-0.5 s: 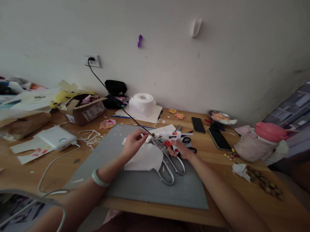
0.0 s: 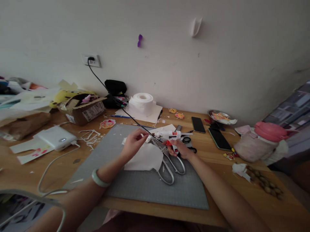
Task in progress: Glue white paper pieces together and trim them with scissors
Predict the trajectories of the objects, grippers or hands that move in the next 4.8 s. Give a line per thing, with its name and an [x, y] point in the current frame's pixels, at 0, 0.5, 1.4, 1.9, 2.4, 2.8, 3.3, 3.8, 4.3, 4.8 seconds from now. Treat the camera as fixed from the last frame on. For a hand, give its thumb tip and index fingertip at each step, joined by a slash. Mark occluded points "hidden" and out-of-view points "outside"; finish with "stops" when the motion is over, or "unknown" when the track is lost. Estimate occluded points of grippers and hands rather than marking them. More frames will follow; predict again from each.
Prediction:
white hot glue gun: [171, 139] [172, 138] [183, 127] [178, 130] stops
small folded white paper piece: [149, 139] [149, 139] [149, 139] [149, 139] [149, 139] [149, 139] [149, 139] [147, 139] [143, 132] [137, 128]
left hand: [148, 135]/[148, 137] [146, 133]/[143, 133] [146, 136]/[143, 134] [150, 138]/[151, 140] [155, 150]/[155, 151] [156, 153]/[155, 154] [143, 140]/[146, 133] [145, 141]/[147, 135] [141, 131]/[139, 129] unknown
right hand: [169, 140]/[164, 148] [169, 141]/[164, 147] [178, 131]/[181, 133] [169, 135]/[169, 138] [156, 148]/[155, 148] [156, 151]/[157, 156] [157, 146]/[161, 152] [155, 147]/[160, 150] [155, 152]/[157, 153] [135, 144]/[135, 141]

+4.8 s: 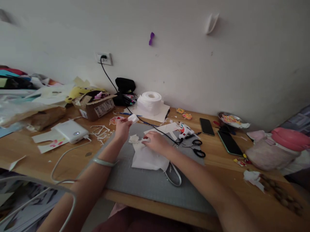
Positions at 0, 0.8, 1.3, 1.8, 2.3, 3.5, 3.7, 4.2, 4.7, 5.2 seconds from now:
large white tissue sheet: [150, 158] [150, 158] [150, 158] [150, 158] [150, 158] [150, 158] [150, 158] [153, 151] [164, 147] [158, 174]
small folded white paper piece: [147, 127] [140, 122] [156, 131] [153, 128] [142, 129] stops
right hand: [143, 143]/[143, 140] [145, 137]/[147, 137] [165, 136]/[166, 138] [171, 130]/[170, 135] [166, 131]/[167, 135] [159, 137]/[160, 139] [158, 138]/[160, 141] [164, 133]/[166, 140] [167, 131]/[166, 133] [168, 131]/[164, 132]

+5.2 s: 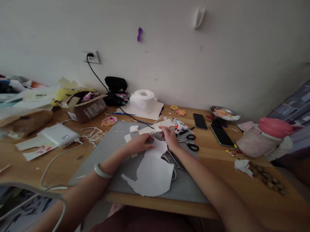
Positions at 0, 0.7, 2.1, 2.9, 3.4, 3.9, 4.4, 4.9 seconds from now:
large white tissue sheet: [153, 170] [152, 166] stops
right hand: [162, 128]/[158, 129] [161, 127]/[161, 129] [155, 132]/[156, 134] [157, 131]/[157, 132] [157, 132]/[156, 135] [153, 135]/[153, 132] [155, 132]/[158, 134] [156, 131]/[157, 133]

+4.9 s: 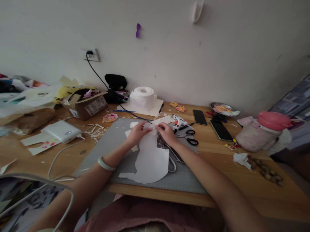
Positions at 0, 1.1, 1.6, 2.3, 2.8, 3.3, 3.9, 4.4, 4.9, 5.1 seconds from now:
large silver scissors: [171, 154] [171, 154] [170, 151] [175, 136] [169, 135] [165, 136] [165, 138] stops
large white tissue sheet: [151, 158] [149, 154] [148, 151] [155, 142] [139, 145] [150, 146] [149, 145] [151, 147] stops
left hand: [153, 129]/[149, 128] [151, 127]/[149, 126] [148, 125]/[146, 125] [144, 124]/[143, 123] [139, 125]/[137, 128] [146, 124]/[145, 123] [144, 123]/[143, 122] [147, 124]/[146, 123] stops
right hand: [156, 127]/[157, 128] [154, 128]/[155, 129] [161, 143]/[163, 143] [171, 145]/[173, 150] [174, 145]/[164, 149] [170, 146]/[168, 152] [170, 148]/[170, 155] [167, 152]/[165, 154] [166, 153]/[160, 152] [165, 154]/[159, 153]

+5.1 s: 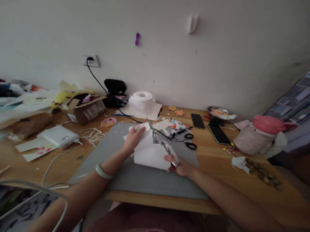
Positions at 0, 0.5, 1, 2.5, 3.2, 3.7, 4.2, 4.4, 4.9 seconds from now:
right hand: [163, 158]/[158, 157] [162, 159]/[159, 157] [163, 158]/[159, 158] [164, 154]/[160, 155] [162, 155]/[161, 157] [172, 145]/[164, 155] [169, 149]/[165, 158] [168, 150]/[165, 158] [166, 151]/[164, 158]

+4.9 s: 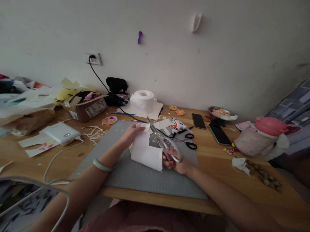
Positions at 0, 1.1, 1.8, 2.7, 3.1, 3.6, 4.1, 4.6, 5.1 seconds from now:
large silver scissors: [163, 140] [169, 138] [180, 137] [182, 138] [180, 140] [179, 140] [179, 140] [179, 139] [181, 138]
large white tissue sheet: [146, 151] [149, 159] [156, 142] [160, 142] [152, 138] [157, 133] [165, 140] [165, 140] [163, 140]
left hand: [146, 129]/[145, 127] [162, 151]/[162, 148] [169, 164]/[169, 162] [165, 148]/[169, 143] [160, 137]/[162, 137] [158, 137]/[154, 136] [164, 147]/[165, 136] [163, 144]/[161, 138] [161, 138]/[161, 145]
right hand: [166, 150]/[165, 157] [162, 156]/[162, 147] [169, 147]/[172, 142] [173, 143]/[178, 143] [169, 147]/[173, 145] [167, 148]/[173, 149] [167, 148]/[168, 147] [167, 147]/[170, 148] [169, 146]/[171, 148]

